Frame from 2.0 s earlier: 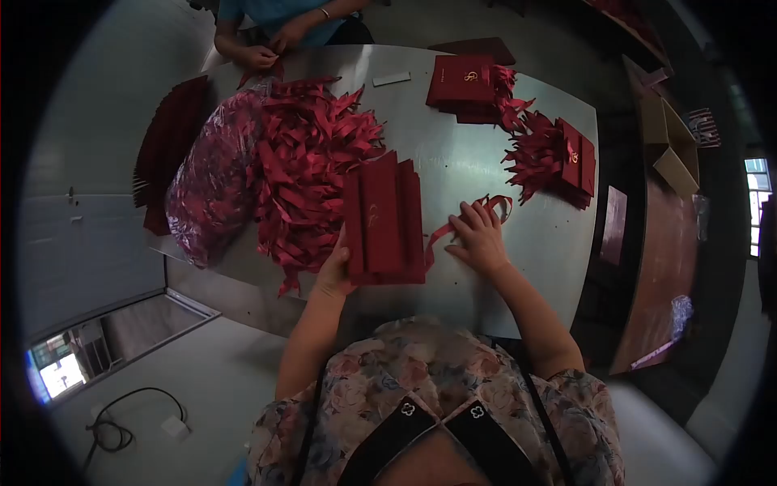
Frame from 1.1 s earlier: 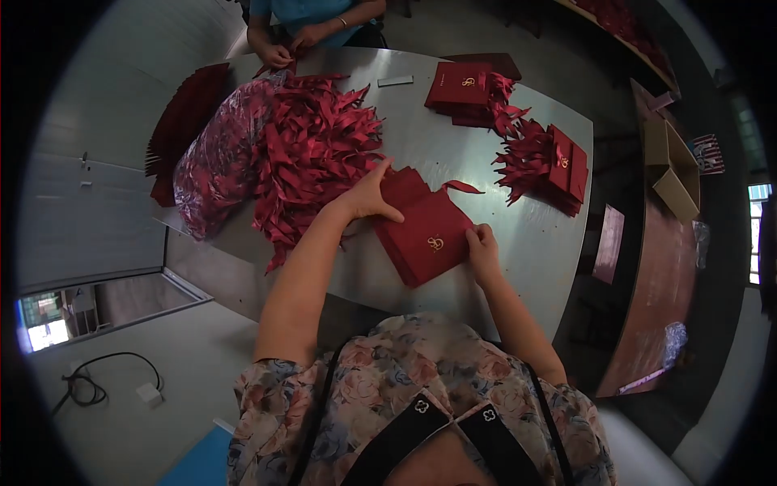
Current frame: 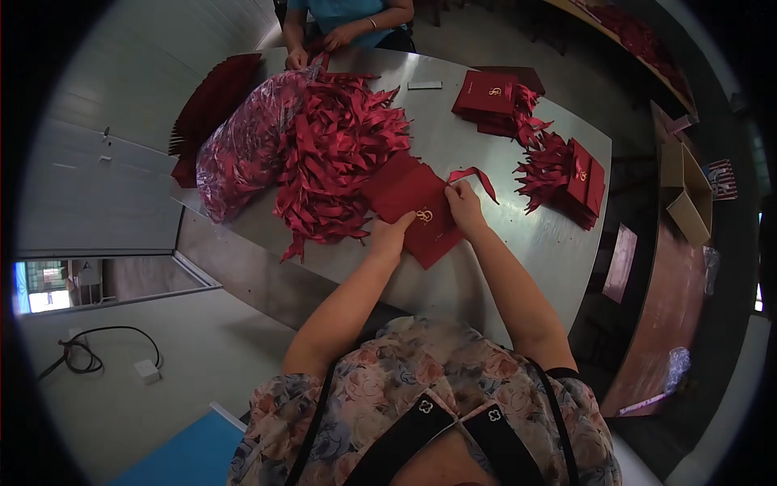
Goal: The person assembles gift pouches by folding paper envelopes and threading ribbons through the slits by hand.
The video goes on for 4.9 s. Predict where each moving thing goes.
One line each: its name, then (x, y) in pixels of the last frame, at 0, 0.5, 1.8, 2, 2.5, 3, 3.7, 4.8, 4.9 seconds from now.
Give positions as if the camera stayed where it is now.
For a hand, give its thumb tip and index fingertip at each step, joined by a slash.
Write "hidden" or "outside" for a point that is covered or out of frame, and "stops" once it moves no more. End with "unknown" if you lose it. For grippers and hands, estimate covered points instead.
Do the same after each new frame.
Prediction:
stack of flat red paper gift bags: (413, 209) (412, 195) (418, 174) (418, 161) (414, 179) stops
red satin ribbon: hidden hidden (468, 222) (486, 247) (491, 272) (461, 274) (397, 250) stops
red satin ribbon: (472, 175) (472, 179) (482, 202) (495, 216) (499, 228) (462, 297) (494, 232) stops
left hand: (415, 211)/(403, 200) (407, 198)/(393, 182) (412, 184)/(395, 155) (406, 190)/(406, 161) (398, 218)/(390, 180) (459, 271)/(465, 265) (404, 253)/(392, 241) (405, 249)/(393, 232) (406, 249)/(394, 233)
right hand: (447, 187)/(452, 188) (447, 207)/(451, 210) (494, 202)/(489, 203) (508, 224)/(503, 228) (507, 257)/(506, 259) (473, 278)/(472, 273) (525, 164)/(531, 156) (480, 102)/(504, 105) (491, 103)/(512, 106)

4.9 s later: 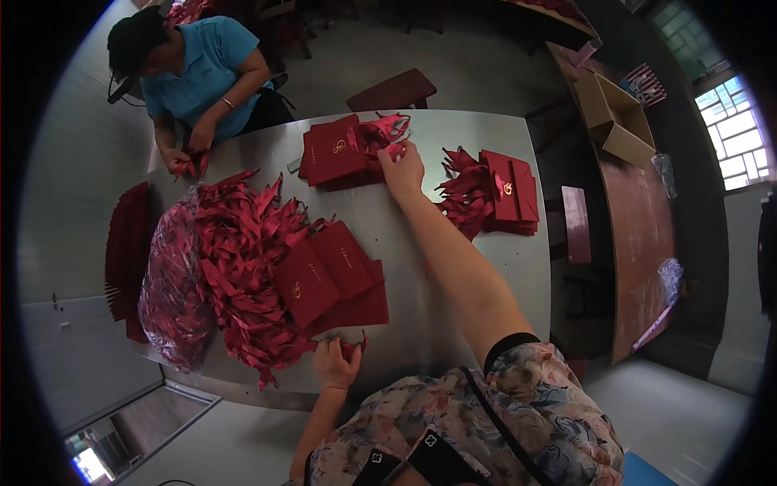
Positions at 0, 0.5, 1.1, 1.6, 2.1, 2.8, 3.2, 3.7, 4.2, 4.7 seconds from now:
red paper gift bag with gold logo: (306, 284) (306, 284) (306, 284) (306, 284) (305, 282) (361, 315) (389, 317) (406, 339) (301, 389) (349, 389)
red satin ribbon: (351, 349) (350, 349) (367, 337) (359, 358) (366, 373) (366, 373) (366, 373) (366, 373) (366, 373) (384, 347)
red satin ribbon: (429, 267) (417, 241) (451, 286) (400, 355) (410, 379) stops
left hand: (358, 347)/(340, 339) (358, 348)/(339, 339) (363, 347)/(355, 331) (353, 356)/(341, 337) (295, 323)/(287, 322) (340, 362)/(323, 338) (367, 363)/(346, 344) (404, 384)/(402, 359) (274, 400)/(270, 385) (321, 393)/(323, 384)
right hand: (378, 154)/(403, 143) (438, 258)/(436, 239) (462, 300)/(455, 296) (410, 346)/(408, 343) (379, 328)/(377, 317) (405, 326)/(387, 315) (425, 335)/(418, 322) (437, 342)/(434, 333) (427, 345)/(424, 335) (373, 322)/(376, 314)

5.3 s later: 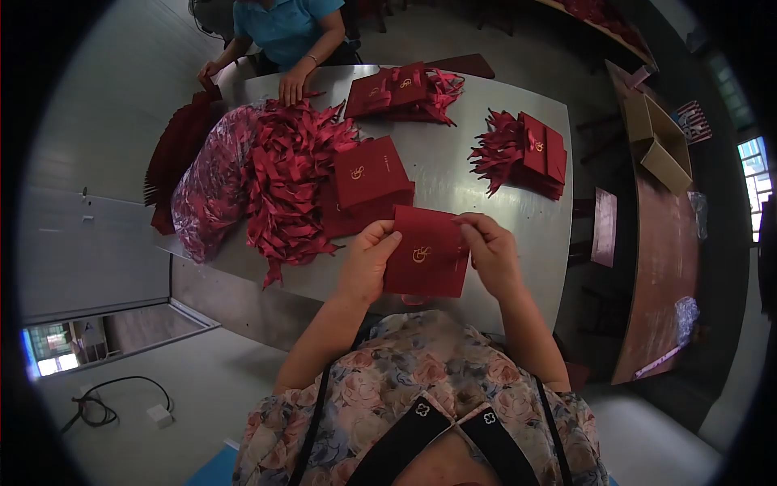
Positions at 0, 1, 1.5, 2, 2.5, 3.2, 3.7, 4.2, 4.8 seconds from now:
red paper gift bag with gold logo: (427, 253) (463, 261) (463, 257) (449, 237) (440, 237) (443, 246) (445, 249) (446, 254) (447, 260)
left hand: (398, 233)/(406, 222) (427, 236)/(430, 232) (434, 237)/(442, 231) (433, 237)/(437, 228) (426, 238)/(429, 230) (424, 238)/(427, 234) stops
right hand: (464, 228)/(456, 222) (470, 240)/(468, 236) (459, 245)/(459, 241) (449, 248)/(451, 243) (447, 244)/(451, 241) (447, 244)/(452, 242) (443, 247)/(451, 243) stops

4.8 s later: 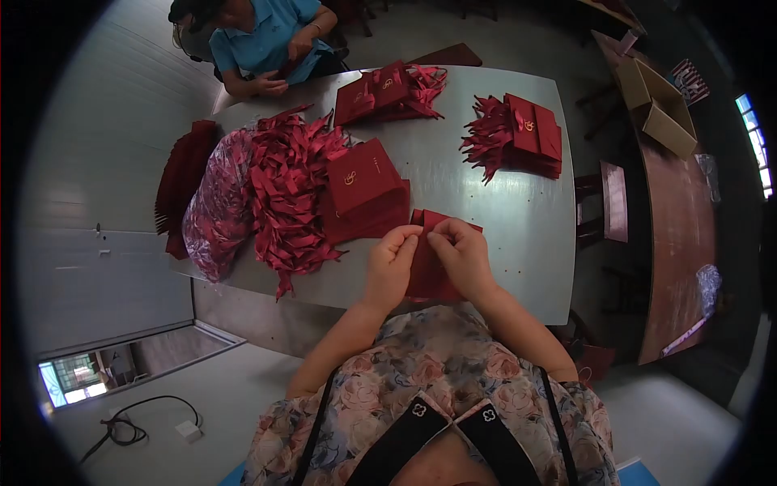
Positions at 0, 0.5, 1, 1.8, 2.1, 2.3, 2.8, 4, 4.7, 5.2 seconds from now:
red paper gift bag with gold logo: (435, 253) (434, 274) (431, 283) (424, 279) (420, 274) (417, 264) (417, 267) (418, 277) (406, 271) (407, 263)
red satin ribbon: hidden (441, 255) (441, 262) (468, 281) (468, 263) (456, 237) (422, 237) (417, 255) (408, 253) (410, 245)
left hand: (413, 238)/(420, 233) (415, 257)/(422, 257) (386, 253)/(393, 254) (401, 266)/(407, 265) (400, 285)/(409, 281) (388, 262)/(395, 264) (387, 262)/(394, 255) (399, 282)/(412, 275) (397, 277)/(406, 275) (400, 277)/(402, 279)
right hand: (433, 236)/(437, 234) (442, 264)/(447, 232) (444, 277)/(448, 247) (512, 312)/(499, 304) (520, 291)/(511, 279) (498, 263)/(496, 253) (424, 268)/(420, 265) (426, 284)/(422, 280) (419, 287)/(418, 288) (420, 281)/(424, 283)

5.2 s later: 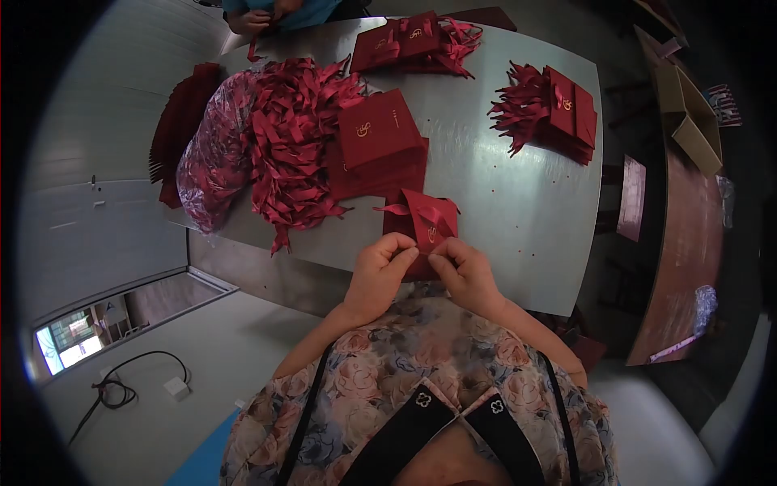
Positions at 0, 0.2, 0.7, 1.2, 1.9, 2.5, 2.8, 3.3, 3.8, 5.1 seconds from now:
red paper gift bag with gold logo: (422, 234) (427, 235) (426, 231) (424, 227) (430, 245) (419, 257) (442, 257) (418, 262) (454, 220) (446, 224)
red satin ribbon: (427, 215) (431, 217) (431, 214) (430, 211) (429, 237) (421, 250) (463, 246) (424, 250) (435, 238) (428, 225)
left hand: (414, 250)/(414, 252) (413, 251)/(413, 253) (413, 248)/(413, 248) (414, 249)/(415, 246) (411, 280)/(426, 271) (402, 294)/(422, 286) (428, 286)/(445, 290) (399, 279)/(393, 281) (413, 229)/(410, 232) (402, 207)/(400, 205)
right hand: (434, 257)/(438, 259) (433, 259)/(437, 261) (433, 257)/(442, 260) (432, 255)/(442, 258) (426, 278)/(436, 274) (452, 251)/(460, 245) (467, 229)/(458, 217) (448, 237)/(442, 234) (465, 219)/(464, 213) (446, 237)/(443, 230)

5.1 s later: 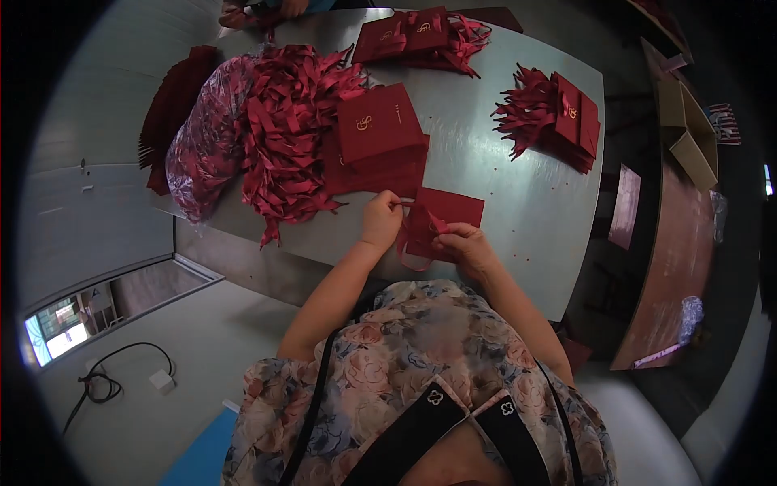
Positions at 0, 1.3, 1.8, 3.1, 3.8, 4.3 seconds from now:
red paper gift bag with gold logo: (443, 225) (436, 231) (446, 229) (445, 211) (439, 211) (438, 240)
red satin ribbon: (425, 225) (398, 239) (411, 255) (404, 237) (402, 251) (383, 205)
red satin ribbon: hidden hidden hidden (509, 226) (541, 245) (512, 242)
left hand: (399, 204)/(397, 202) (373, 230)/(384, 214) (410, 231)/(424, 218) (394, 221)/(381, 205) (410, 217)/(402, 220) (425, 217)/(426, 212)
right hand: (443, 238)/(440, 231) (455, 219)/(440, 224) (482, 216)/(462, 219) (522, 231)/(523, 227) (486, 228)/(489, 223) (514, 236)/(515, 230)

